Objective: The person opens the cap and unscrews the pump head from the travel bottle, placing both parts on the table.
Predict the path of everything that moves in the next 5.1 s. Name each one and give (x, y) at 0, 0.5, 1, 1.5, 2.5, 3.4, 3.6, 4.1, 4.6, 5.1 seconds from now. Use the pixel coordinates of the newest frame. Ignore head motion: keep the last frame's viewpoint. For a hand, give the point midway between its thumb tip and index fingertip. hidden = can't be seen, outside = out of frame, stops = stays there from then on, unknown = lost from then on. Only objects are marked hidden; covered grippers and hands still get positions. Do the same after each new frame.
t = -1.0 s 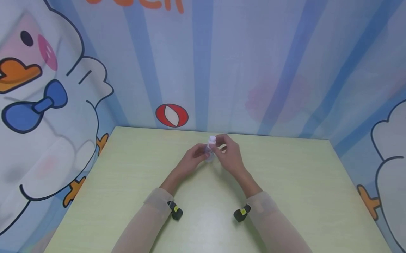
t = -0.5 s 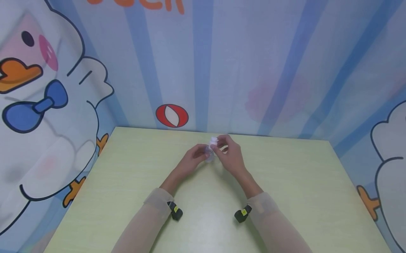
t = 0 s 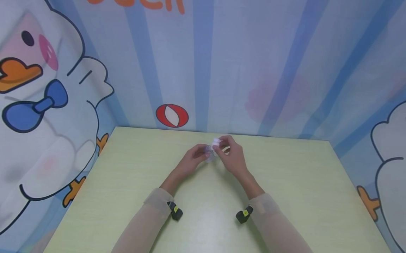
white pump head with dip tube: (216, 143) (218, 143) (219, 144) (219, 145) (223, 146) (225, 148) (225, 149) (226, 151) (225, 154) (225, 155)
right hand: (215, 142) (216, 142) (218, 143) (218, 143) (221, 144) (224, 147) (224, 148) (224, 149) stops

